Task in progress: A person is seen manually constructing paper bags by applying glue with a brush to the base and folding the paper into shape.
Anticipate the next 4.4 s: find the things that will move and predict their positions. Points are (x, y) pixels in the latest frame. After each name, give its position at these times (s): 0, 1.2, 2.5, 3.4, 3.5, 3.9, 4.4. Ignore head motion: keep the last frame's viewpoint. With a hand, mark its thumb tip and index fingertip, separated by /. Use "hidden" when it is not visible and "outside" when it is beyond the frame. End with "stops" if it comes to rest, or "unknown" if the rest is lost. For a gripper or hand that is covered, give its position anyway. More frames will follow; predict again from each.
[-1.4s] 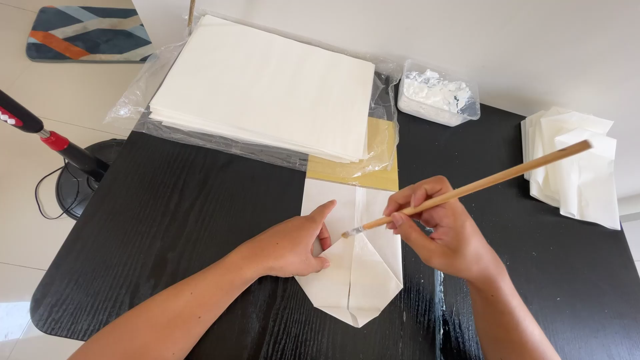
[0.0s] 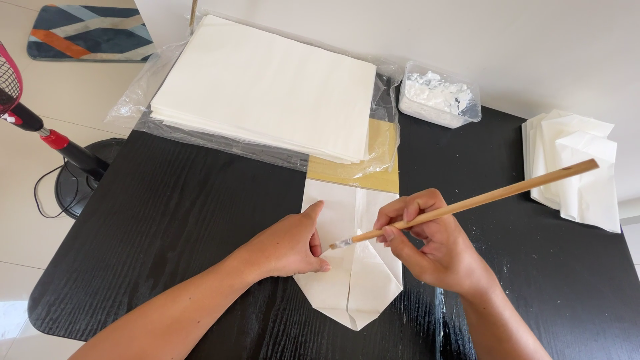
wooden glue brush: (464, 205) (486, 181) (451, 186) (457, 183) (464, 184) (484, 184) (509, 180)
left hand: (323, 270)/(316, 207) (330, 265)/(328, 255) stops
right hand: (388, 233)/(405, 221) (432, 226)/(438, 205) (397, 224)/(409, 205) (411, 223)/(410, 211) (408, 218)/(413, 207) (427, 226)/(430, 214) (436, 223)/(438, 213)

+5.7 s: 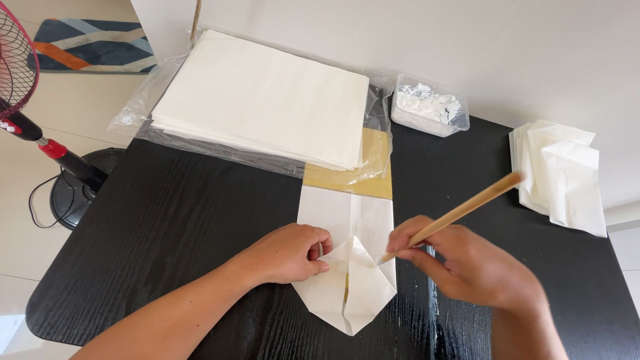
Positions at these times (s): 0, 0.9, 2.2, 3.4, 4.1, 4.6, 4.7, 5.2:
wooden glue brush: (448, 219) (447, 221) (483, 217) (435, 217) (431, 207) (534, 130) (509, 128) (481, 143)
left hand: (326, 268)/(325, 259) (327, 268)/(320, 262) (330, 267)/(328, 264) (322, 271)/(324, 226) (324, 270)/(320, 219) (323, 269)/(330, 252) (321, 266)/(329, 254) (320, 266)/(323, 261)
right hand: (407, 253)/(396, 252) (384, 239)/(381, 236) (409, 235)/(412, 229) (383, 247)/(378, 247) (377, 241)/(378, 234) (492, 112)/(508, 120) (476, 114)/(488, 122) (450, 130)/(474, 131)

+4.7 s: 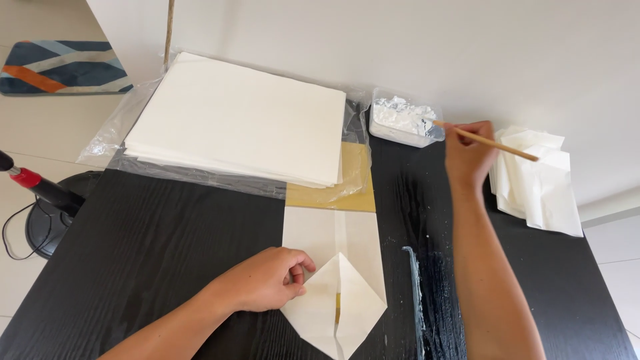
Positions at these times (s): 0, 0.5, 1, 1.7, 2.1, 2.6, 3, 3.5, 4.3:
wooden glue brush: (480, 139) (456, 153) (455, 159) (455, 159) (455, 159) (455, 159) (455, 159) (455, 159) (472, 152)
left hand: (304, 289)/(313, 274) (303, 288)/(307, 282) (305, 296)/(302, 284) (315, 299)/(315, 292) (312, 312)/(305, 320) outside/(330, 311) (321, 319)/(322, 303) (330, 311)/(332, 290) (343, 311)/(337, 284)
right hand: (450, 125)/(461, 133) (426, 141)/(449, 141) (401, 267)/(414, 235) (349, 307)/(337, 287) (357, 334)/(333, 308) (344, 345)/(328, 314) (338, 329)/(335, 301) (333, 314)/(336, 289) (459, 149)/(457, 140)

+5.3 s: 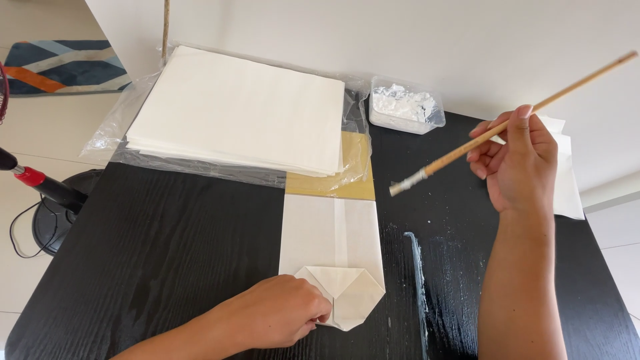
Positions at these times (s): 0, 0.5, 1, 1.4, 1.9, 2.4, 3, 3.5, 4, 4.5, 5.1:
wooden glue brush: (513, 122) (524, 197) (474, 313) (447, 296) (436, 279) (437, 301) (441, 316) (477, 311) (458, 296) (443, 297) (452, 300)
left hand: (309, 321)/(310, 328) (304, 338)/(313, 339) (312, 338)/(323, 333) (312, 337)/(322, 329) (310, 337)/(320, 332) (316, 336)/(319, 339) (316, 337)/(321, 337) (324, 343)/(321, 320) (329, 340)/(334, 300) (329, 343)/(327, 291) (330, 343)/(338, 292)
right hand: (526, 104)/(496, 131) (486, 182)/(493, 158) (424, 288)/(417, 281) (422, 272)/(416, 263) (415, 269)/(410, 259) (429, 283)/(424, 266) (437, 297)/(434, 280) (447, 308)/(441, 295) (421, 300)/(433, 291) (406, 300)/(418, 292) (411, 302)/(422, 295)

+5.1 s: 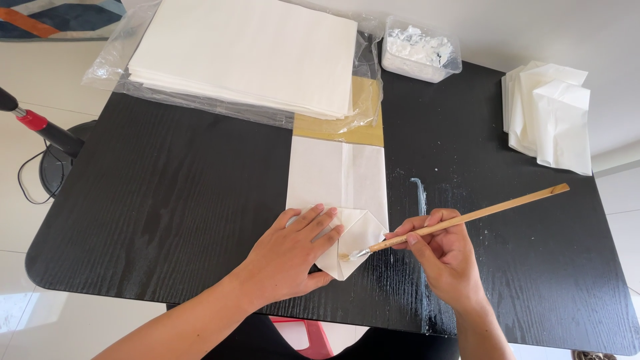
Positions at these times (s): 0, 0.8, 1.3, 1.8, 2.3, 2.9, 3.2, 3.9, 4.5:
wooden glue brush: (455, 221) (457, 216) (434, 216) (483, 223) (436, 221) (475, 232) (437, 230) (452, 234) (474, 237)
left hand: (331, 275)/(341, 229) (332, 275)/(336, 222) stops
right hand: (412, 236)/(424, 228) (412, 234)/(426, 228) (387, 236)/(401, 227) (430, 239)/(445, 232) (389, 239)/(402, 231) (417, 234)/(432, 233) (391, 236)/(409, 233) (398, 237)/(418, 237) (416, 244)/(436, 237)

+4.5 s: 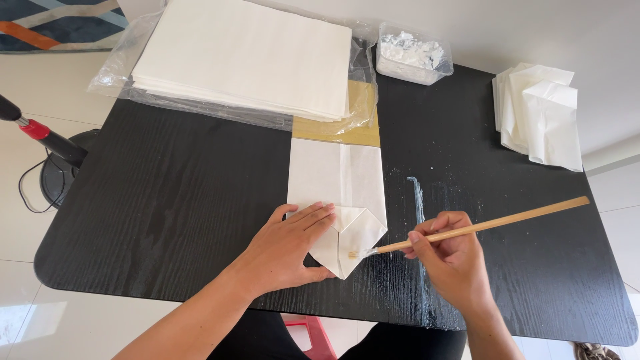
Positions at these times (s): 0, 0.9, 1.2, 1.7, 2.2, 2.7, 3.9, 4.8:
wooden glue brush: (469, 229) (462, 215) (475, 211) (544, 72) (491, 42) (514, 42) (445, 226) (444, 226)
left hand: (333, 274)/(334, 217) (323, 252)/(331, 219) (326, 251)/(329, 220) (335, 254)/(335, 218) (320, 262)/(328, 244) (326, 239)/(327, 228) (323, 278)/(327, 212) (325, 274)/(323, 213)
right hand: (414, 238)/(433, 231) (442, 207)/(452, 212) (457, 201)/(468, 208) (492, 56)/(500, 61) (454, 47)/(457, 50) (474, 35)/(481, 37) (414, 236)/(420, 215) (402, 240)/(412, 221)

